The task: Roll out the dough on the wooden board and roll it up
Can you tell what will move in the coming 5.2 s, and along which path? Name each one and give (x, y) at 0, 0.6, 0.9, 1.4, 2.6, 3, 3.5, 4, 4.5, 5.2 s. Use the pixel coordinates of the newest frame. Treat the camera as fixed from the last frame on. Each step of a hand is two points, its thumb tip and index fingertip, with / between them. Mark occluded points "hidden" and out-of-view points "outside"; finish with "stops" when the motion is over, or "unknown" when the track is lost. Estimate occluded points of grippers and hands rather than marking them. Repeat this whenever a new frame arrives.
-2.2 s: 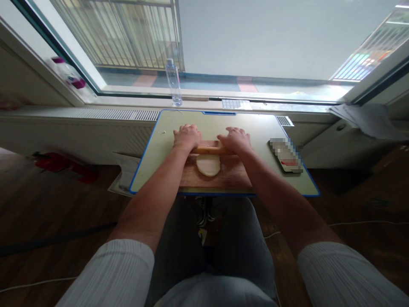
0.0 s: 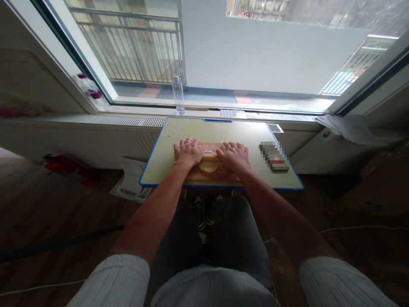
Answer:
wooden rolling pin: (210, 159) (211, 162) (211, 165) (210, 169) (211, 162) (211, 160) (210, 159) (211, 156) (210, 155) (210, 152)
left hand: (199, 146)/(200, 144) (200, 152)/(199, 149) (200, 156)/(200, 152) (200, 164)/(198, 153) (199, 152)/(200, 147) (200, 148)/(200, 146) (202, 146)/(201, 144) (202, 143)/(200, 144) (202, 140)/(200, 141) (201, 137)/(198, 139)
right hand: (219, 150)/(223, 145) (219, 155)/(224, 153) (220, 158)/(225, 153) (221, 167)/(228, 155) (220, 156)/(225, 151) (220, 152)/(223, 147) (220, 150)/(223, 146) (219, 148)/(222, 146) (219, 145)/(222, 143) (219, 141)/(224, 139)

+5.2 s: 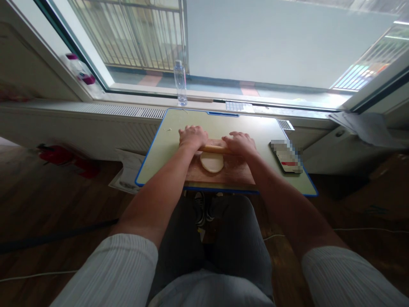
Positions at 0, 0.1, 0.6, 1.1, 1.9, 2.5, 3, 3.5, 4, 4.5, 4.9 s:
wooden rolling pin: (213, 149) (213, 149) (214, 149) (214, 150) (214, 152) (215, 154) (215, 156) (215, 161) stops
left hand: (205, 132)/(201, 134) (204, 131)/(200, 134) (203, 131)/(200, 134) (204, 133)/(201, 136) (204, 136)/(201, 137) (203, 139)/(202, 139) (202, 143)/(202, 143) (203, 150)/(203, 149) (204, 156)/(203, 149) (203, 144)/(200, 140) (204, 145)/(201, 142)
right hand: (224, 138)/(229, 135) (225, 137)/(229, 135) (225, 137)/(229, 135) (224, 138)/(230, 135) (224, 141)/(229, 138) (225, 144)/(229, 140) (226, 148)/(230, 144) (226, 153)/(231, 149) (227, 157)/(232, 148) (223, 143)/(229, 139) (222, 146)/(229, 143)

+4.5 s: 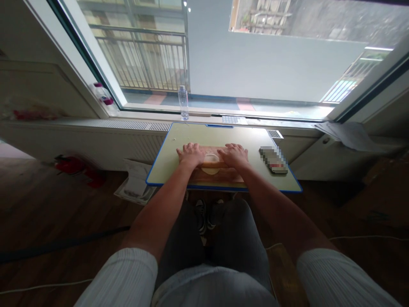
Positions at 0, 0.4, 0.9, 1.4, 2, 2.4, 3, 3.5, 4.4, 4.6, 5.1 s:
left hand: (202, 151)/(200, 148) (203, 152)/(201, 150) (202, 153)/(202, 151) (202, 157)/(201, 153) (202, 161)/(202, 156) (203, 154)/(203, 152) (203, 147)/(202, 149) (203, 146)/(201, 147) (201, 141)/(200, 144) (201, 141)/(200, 144) (200, 148)/(200, 150)
right hand: (219, 150)/(225, 147) (219, 152)/(225, 150) (221, 154)/(225, 149) (221, 158)/(226, 150) (222, 162)/(227, 153) (220, 158)/(224, 151) (218, 152)/(224, 147) (219, 150)/(225, 149) (220, 145)/(226, 143) (221, 144)/(225, 144) (221, 149)/(225, 150)

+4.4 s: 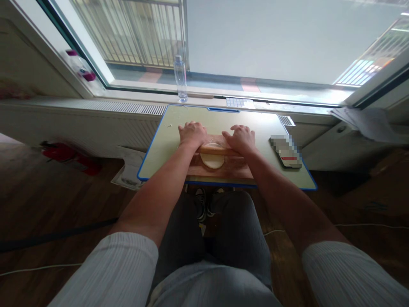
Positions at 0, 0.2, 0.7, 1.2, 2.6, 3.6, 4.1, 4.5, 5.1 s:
left hand: (202, 127)/(201, 130) (202, 128)/(201, 131) (201, 136)/(201, 138) (205, 139)/(203, 136) (207, 135)/(204, 136) (203, 137)/(201, 141) (202, 137)/(201, 140) (205, 132)/(203, 135) (202, 126)/(198, 129)
right hand: (224, 132)/(231, 130) (225, 131)/(230, 131) (225, 138)/(230, 138) (223, 144)/(226, 140) (219, 140)/(226, 138) (219, 146)/(225, 144) (221, 144)/(226, 143) (220, 138)/(225, 136) (218, 130)/(227, 133)

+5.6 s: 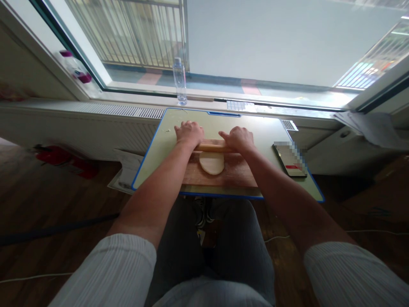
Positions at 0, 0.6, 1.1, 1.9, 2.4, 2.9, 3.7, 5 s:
wooden rolling pin: (213, 148) (213, 151) (212, 153) (214, 160) (213, 156) (212, 149) (211, 149) (213, 157)
left hand: (200, 127)/(197, 130) (200, 131)/(198, 135) (200, 136)/(199, 138) (199, 149)/(199, 150) (199, 143)/(198, 141) (198, 132)/(195, 131) (197, 128)/(196, 129) (198, 144)/(198, 145)
right hand: (220, 132)/(230, 137) (221, 136)/(229, 138) (222, 141)/(227, 141) (225, 154)/(228, 149) (222, 153)/(220, 147) (218, 134)/(226, 130) (220, 131)/(228, 131) (224, 152)/(225, 149)

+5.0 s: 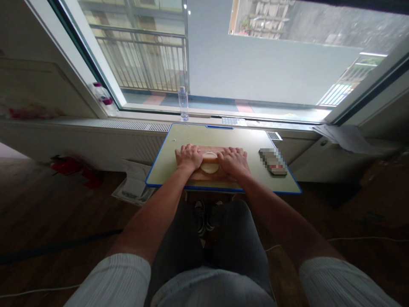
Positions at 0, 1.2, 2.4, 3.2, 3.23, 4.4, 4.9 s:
left hand: (198, 150)/(199, 151) (198, 163)/(197, 156) (201, 148)/(201, 147) (202, 143)/(200, 142) (202, 143)/(200, 141) (200, 139)/(199, 140) (200, 138)/(199, 139)
right hand: (219, 155)/(220, 154) (221, 167)/(227, 158) (220, 153)/(221, 151) (217, 145)/(222, 142) (217, 144)/(222, 142) (219, 140)/(224, 141) (218, 140)/(225, 140)

